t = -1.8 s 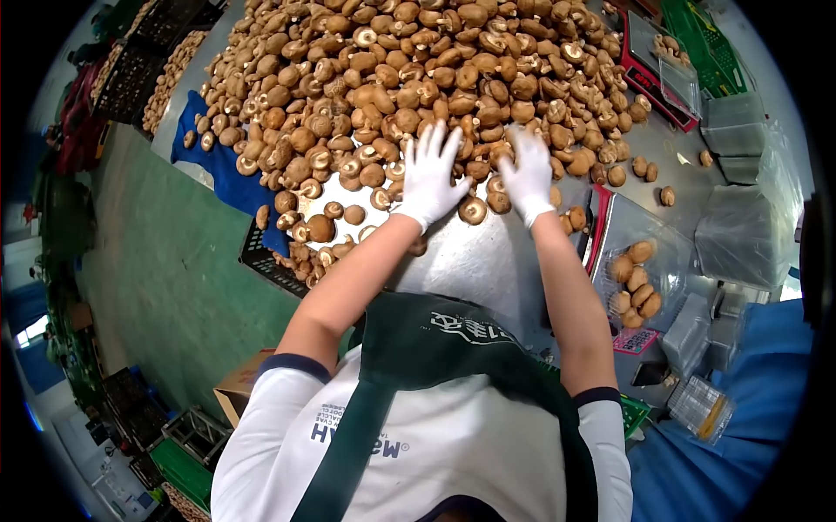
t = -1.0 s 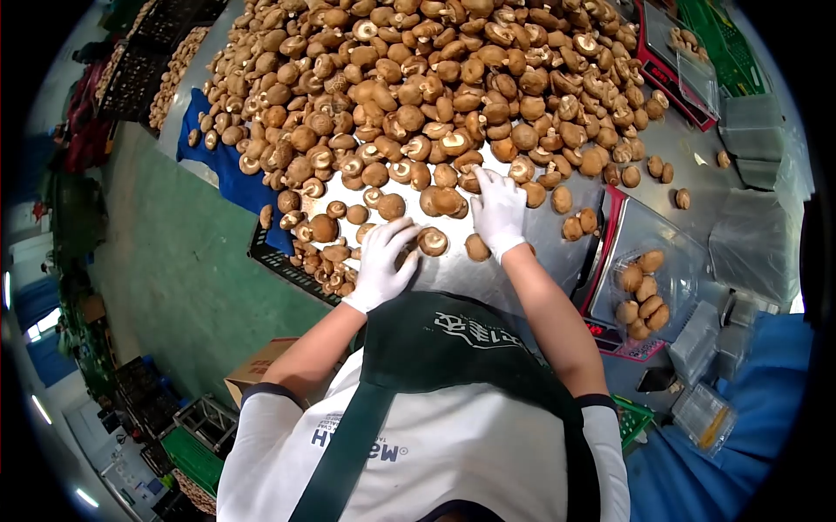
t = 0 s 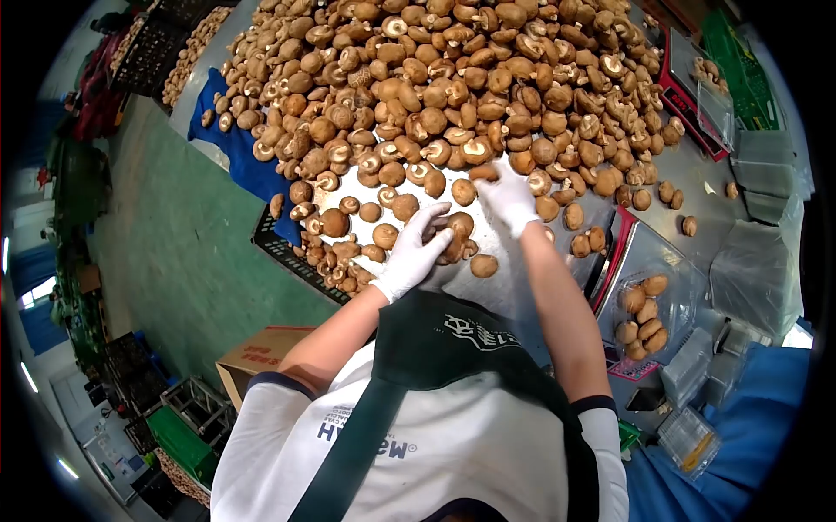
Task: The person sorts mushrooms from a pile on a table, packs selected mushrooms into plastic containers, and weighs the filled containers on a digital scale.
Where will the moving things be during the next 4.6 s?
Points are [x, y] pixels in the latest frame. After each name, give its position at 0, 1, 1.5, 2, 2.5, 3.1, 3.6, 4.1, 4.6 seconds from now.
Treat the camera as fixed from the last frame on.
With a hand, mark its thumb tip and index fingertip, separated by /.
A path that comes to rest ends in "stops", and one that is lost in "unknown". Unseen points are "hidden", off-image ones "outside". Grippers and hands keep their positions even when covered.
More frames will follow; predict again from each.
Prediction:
round brown shiitake mushroom: hidden hidden hidden [526, 234] [538, 226] [554, 258] [550, 294] [674, 333] hidden
large brown shiitake mushroom: hidden hidden [522, 189] [522, 189] [516, 182] [518, 253] [516, 289] [351, 246] hidden
left hand: [450, 235]/[450, 207] [432, 244]/[428, 211] [457, 237]/[466, 239] [475, 257]/[480, 238] [510, 187]/[521, 176] [509, 273]/[521, 236] [510, 306]/[521, 278] [352, 257]/[340, 228] [433, 296]/[440, 276]
right hand: [476, 178]/[489, 170] [509, 184]/[521, 164] [571, 252]/[609, 238] [516, 251]/[538, 224] [530, 224]/[536, 211] [566, 260]/[554, 234] [571, 294]/[545, 267] [662, 327]/[687, 315] [602, 332]/[611, 316]

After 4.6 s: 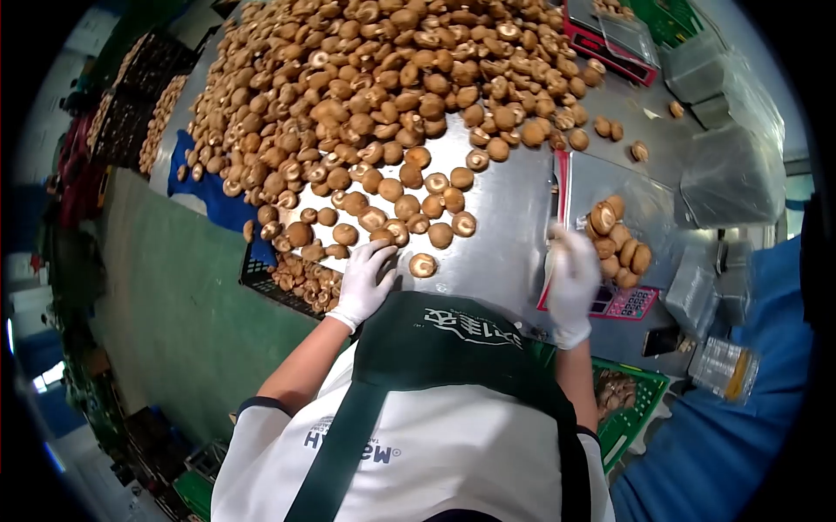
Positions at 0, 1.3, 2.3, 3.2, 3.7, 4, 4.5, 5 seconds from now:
brown shiitake mushroom: [422, 265] [422, 265] [422, 265] [422, 265] [422, 265] [422, 265] [422, 265] [433, 248]
shiitake mushroom with pale underside: hidden hidden [381, 213] [381, 213] [409, 223] [455, 224] [659, 246] hidden
left hand: [392, 271]/[393, 250] [390, 242]/[389, 233] [397, 286]/[415, 266] [315, 273]/[316, 253] [361, 223]/[354, 196] [428, 281]/[433, 237] [347, 291]/[356, 277] [433, 268]/[447, 244]
right hand: [557, 248]/[558, 229] [416, 243]/[424, 241] [478, 218]/[476, 199] [403, 230]/[396, 207] [410, 217]/[399, 221] [454, 230]/[454, 200] [651, 253]/[672, 234] [644, 230]/[662, 210]

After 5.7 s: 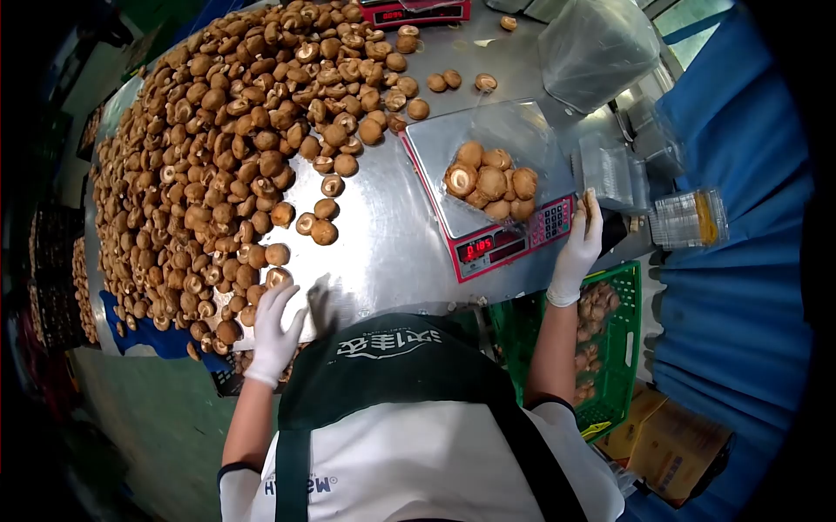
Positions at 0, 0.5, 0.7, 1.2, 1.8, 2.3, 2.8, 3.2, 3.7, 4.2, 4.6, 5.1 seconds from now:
left hand: [302, 311]/[296, 290] [505, 171]/[504, 138] [491, 142]/[484, 111] [413, 169]/[410, 151] [288, 279]/[309, 267] [244, 337]/[237, 326] [294, 254]/[319, 239] [259, 358]/[256, 351] [302, 252]/[297, 238] [306, 264]/[303, 245] [327, 258]/[325, 236] [380, 196]/[384, 180]
right hand: [580, 212]/[590, 192] [507, 179]/[516, 152] [550, 172]/[557, 147] [504, 163]/[503, 145] [345, 232]/[333, 211] [344, 128]/[340, 125] [349, 231]/[340, 218] [317, 154]/[329, 124] [339, 155]/[318, 161] [466, 167]/[474, 134] [577, 172]/[587, 152] [593, 199]/[592, 186]

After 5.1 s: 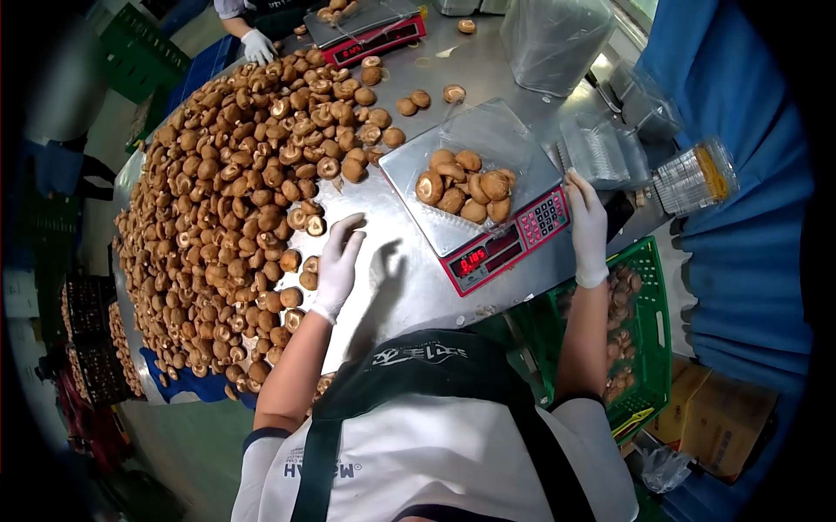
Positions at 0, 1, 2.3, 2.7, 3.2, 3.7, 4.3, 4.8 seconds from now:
clear plastic clamshell container: [465, 185] [460, 190] [476, 251] [453, 281] [392, 259] [419, 256] [415, 263] [428, 264]
left hand: [358, 233]/[361, 217] [404, 213]/[411, 217] [407, 248]/[392, 199] [434, 277]/[448, 253] [361, 257]/[381, 240] [379, 252]/[409, 242] [378, 264]/[405, 248] [386, 270]/[420, 243]
right hand: [572, 187]/[570, 173] [512, 219]/[509, 206] [522, 260]/[524, 255] [665, 190]/[660, 182] [707, 168]/[711, 170] [714, 164]/[715, 161] [715, 142]/[715, 141] [442, 222]/[432, 223]

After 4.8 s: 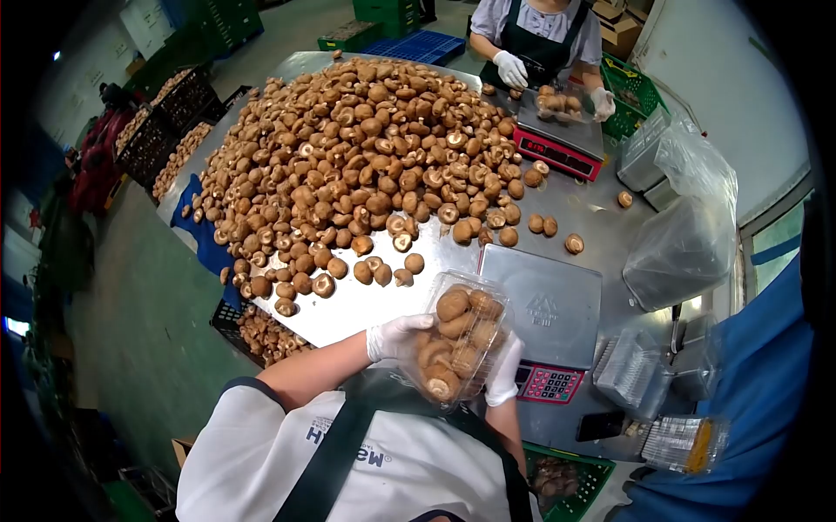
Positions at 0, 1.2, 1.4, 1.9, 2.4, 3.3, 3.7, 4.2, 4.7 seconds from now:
clear plastic clamshell container: [457, 342] [362, 330] [364, 335] [359, 340] [333, 325] [416, 327] [535, 498] [540, 496] hidden
clear plastic clamshell container: hidden hidden hidden hidden hidden hidden [638, 400] [638, 400] [624, 363]
left hand: [432, 319]/[466, 324] [350, 316]/[388, 306] [339, 317]/[376, 302] [337, 322]/[374, 305] [332, 309]/[368, 303] [386, 355]/[403, 299] [427, 358]/[518, 340] [241, 391]/[404, 401] [341, 416]/[407, 395]
right hand: [492, 325]/[485, 319] [392, 275]/[384, 258] [432, 317]/[425, 291] [402, 294]/[397, 275] [355, 324]/[335, 306] [425, 347]/[448, 327] [526, 517]/[534, 510] [551, 515]/outside [620, 360]/[618, 364]

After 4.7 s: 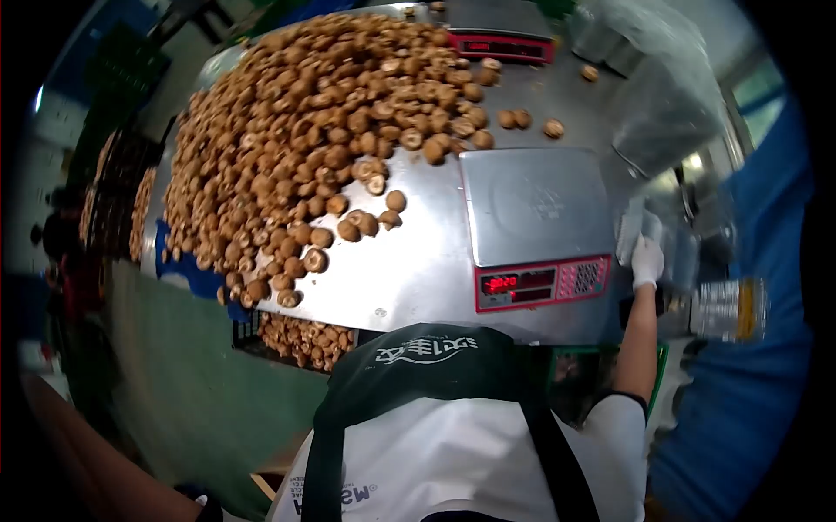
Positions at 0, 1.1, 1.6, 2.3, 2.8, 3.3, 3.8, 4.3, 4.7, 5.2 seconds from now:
clear plastic clamshell container: [647, 238] [509, 221] [519, 217] stops
round brown shiitake mushroom: hidden hidden [364, 147] [364, 147] [337, 177] [332, 182] [311, 179] [311, 179] hidden hidden
shiitake mushroom with pale underside: hidden hidden hidden [311, 252] [310, 265] [320, 251] [318, 257] [314, 277] [320, 268] [327, 281]
left hand: [353, 401]/[421, 348] [358, 168]/[357, 151] [333, 226]/[330, 209] [302, 249]/[310, 240] [311, 264]/[316, 253] [316, 248]/[325, 234] [302, 246]/[319, 237] [300, 251]/[322, 242] [314, 247]/[326, 239] [319, 252]/[339, 253]
right hand: [641, 235]/[640, 240] [447, 213]/[442, 185] [346, 227]/[343, 209] [339, 218]/[332, 215] [345, 201]/[341, 187] [348, 202]/[344, 192] [344, 201]/[345, 192] [311, 247]/[306, 244] [335, 179]/[333, 164] [327, 232]/[326, 217]

